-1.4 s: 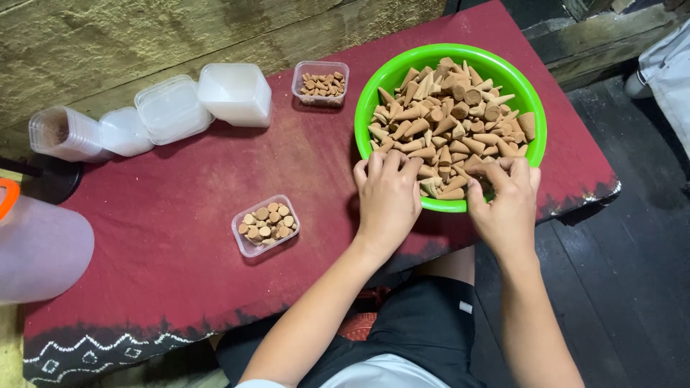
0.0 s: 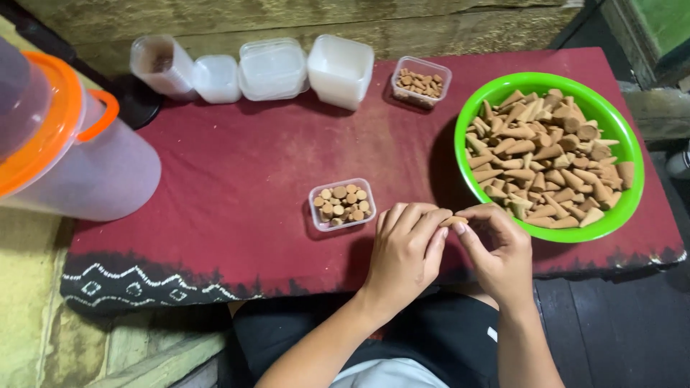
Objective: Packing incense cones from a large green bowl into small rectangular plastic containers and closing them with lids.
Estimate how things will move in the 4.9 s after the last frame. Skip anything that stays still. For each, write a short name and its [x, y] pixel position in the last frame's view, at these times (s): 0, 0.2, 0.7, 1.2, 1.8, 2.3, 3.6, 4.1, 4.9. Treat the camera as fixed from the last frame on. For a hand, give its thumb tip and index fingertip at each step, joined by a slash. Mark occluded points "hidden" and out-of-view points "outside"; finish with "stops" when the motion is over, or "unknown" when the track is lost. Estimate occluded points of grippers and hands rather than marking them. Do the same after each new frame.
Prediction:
brown incense cone: [454, 221] [410, 228] [387, 236] [356, 264] [347, 264] [357, 252] hidden hidden hidden
left hand: [444, 230]/[451, 218] [400, 235]/[405, 222] [379, 243]/[381, 232] [353, 270]/[349, 256] [338, 267]/[338, 263] [323, 260]/[330, 254] [297, 226]/[305, 219] [297, 226]/[304, 219] [326, 232]/[325, 218]
right hand: [454, 223]/[454, 215] [421, 230]/[420, 223] [400, 235]/[399, 228] [366, 263]/[366, 260] [350, 273]/[344, 257] [356, 259]/[352, 246] [320, 221]/[314, 221] [333, 213]/[321, 220] [395, 220]/[384, 215]

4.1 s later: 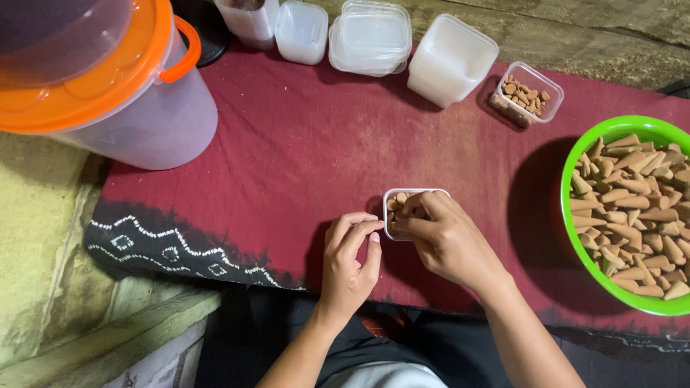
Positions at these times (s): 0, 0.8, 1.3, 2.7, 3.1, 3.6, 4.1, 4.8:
brown incense cone: hidden hidden hidden hidden hidden [650, 273] [666, 279] [587, 273]
left hand: [374, 233]/[385, 228] [411, 250]/[415, 235] [516, 267]/[559, 274] [620, 265]/[619, 259] [615, 257]/[615, 252] [618, 263]/[624, 254] [596, 293]/[605, 271] [488, 290]/[494, 275]
right hand: [412, 226]/[398, 231] [490, 256]/[479, 247] [578, 280]/[574, 269] [643, 286]/[656, 277] [638, 286]/[646, 279] [643, 284]/[656, 274] [659, 289]/[673, 279] [585, 278]/[593, 273]

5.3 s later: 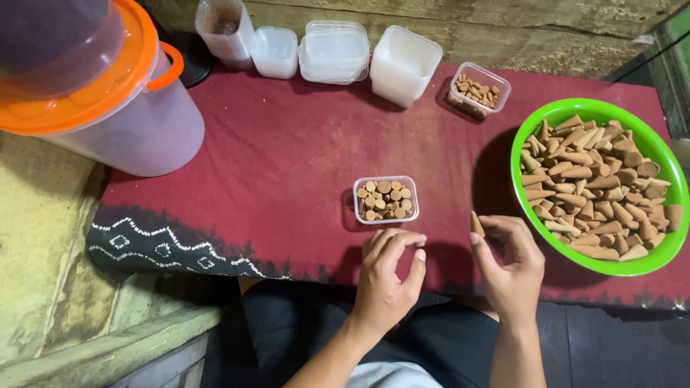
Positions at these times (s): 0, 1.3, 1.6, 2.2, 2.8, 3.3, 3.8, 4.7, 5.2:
brown incense cone: [477, 224] [409, 211] [393, 202] [383, 204] hidden hidden hidden hidden hidden
left hand: [418, 251]/[424, 243] [361, 221]/[369, 216] [372, 221]/[366, 207] [369, 216]/[367, 208] [370, 216]/[368, 207] [378, 218]/[379, 205] [500, 230]/[508, 216] [563, 230]/[563, 223] [601, 243]/[600, 238]
right hand: [475, 233]/[478, 222] [408, 218]/[411, 205] [399, 209]/[402, 202] [390, 211]/[390, 209] [388, 220]/[381, 214] [417, 215]/[415, 207] [522, 229]/[529, 221] [608, 246]/[613, 241] [611, 245]/[618, 239]

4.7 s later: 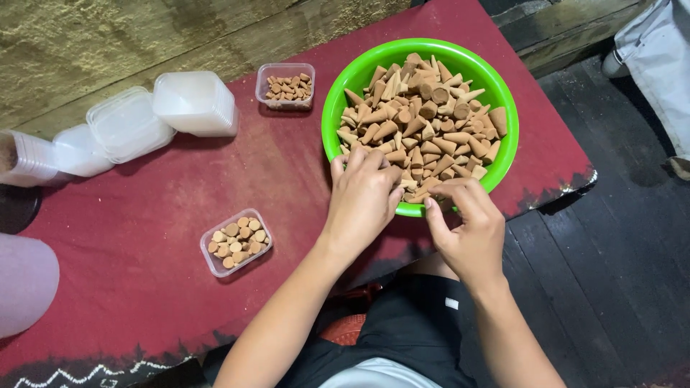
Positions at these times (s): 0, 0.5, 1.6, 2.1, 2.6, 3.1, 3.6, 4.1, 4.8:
light tan incense cone: hidden [424, 194] [272, 354] [260, 343] [254, 341] [260, 335] [267, 312] [281, 268] [205, 260]
left hand: [399, 194]/[393, 189] [417, 200]/[417, 194] [251, 369]/[244, 355] [231, 366]/[237, 342] [235, 363]/[229, 340] [231, 356]/[245, 331] [247, 331]/[251, 314] [208, 292]/[200, 280] [210, 276]/[202, 264]
right hand: [427, 198]/[429, 192] [421, 200]/[424, 192] [298, 352]/[300, 338] [290, 338]/[291, 328] [281, 333]/[280, 327] [285, 326]/[283, 322] [277, 316]/[277, 292] [280, 273]/[277, 264] [214, 258]/[206, 255]

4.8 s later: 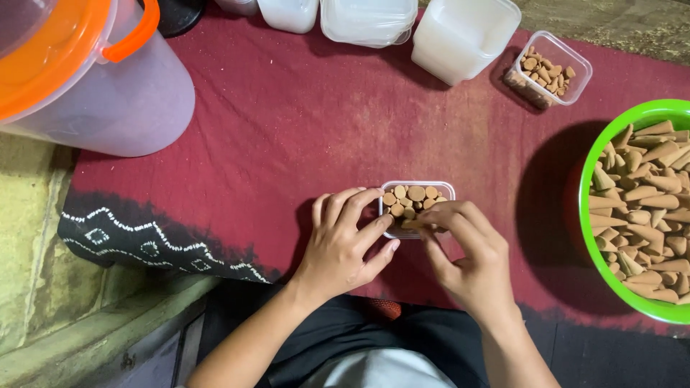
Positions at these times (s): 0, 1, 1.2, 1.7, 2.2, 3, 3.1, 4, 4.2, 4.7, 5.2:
left hand: [397, 239]/[389, 219] [393, 237]/[388, 222] [394, 237]/[388, 221] [394, 240]/[390, 220] [394, 241]/[389, 220] [402, 250]/[400, 228] [419, 256]/[418, 236] [657, 304]/[677, 293] [678, 309]/outside [687, 288]/outside [679, 286]/[688, 275]
right hand: [425, 228]/[422, 222] [398, 225]/[402, 226] [396, 225]/[402, 225] [400, 231]/[401, 231] [403, 230]/[404, 230] [417, 240]/[418, 232] [429, 246]/[432, 234] [666, 312]/[673, 304] outside outside outside

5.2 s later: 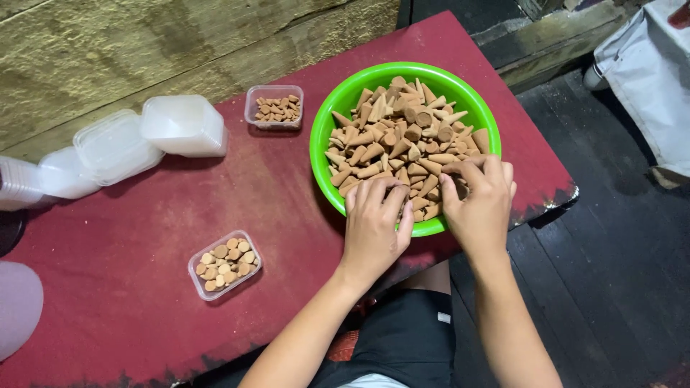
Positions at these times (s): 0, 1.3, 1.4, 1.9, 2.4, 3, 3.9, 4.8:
brown incense cone: hidden hidden hidden hidden hidden [413, 213] [255, 305] [261, 263]
left hand: [409, 204]/[408, 194] [402, 206]/[398, 201] [402, 206]/[399, 203] [401, 208]/[396, 205] [399, 208]/[395, 207] [390, 237]/[380, 213] [240, 322]/[227, 311] [204, 289]/[197, 276]
right hand: [445, 182]/[446, 174] [444, 181]/[445, 173] [445, 183]/[444, 176] [458, 189]/[446, 181] [450, 174]/[445, 168] [431, 205]/[427, 200] [273, 300]/[271, 288] [263, 265]/[263, 247]

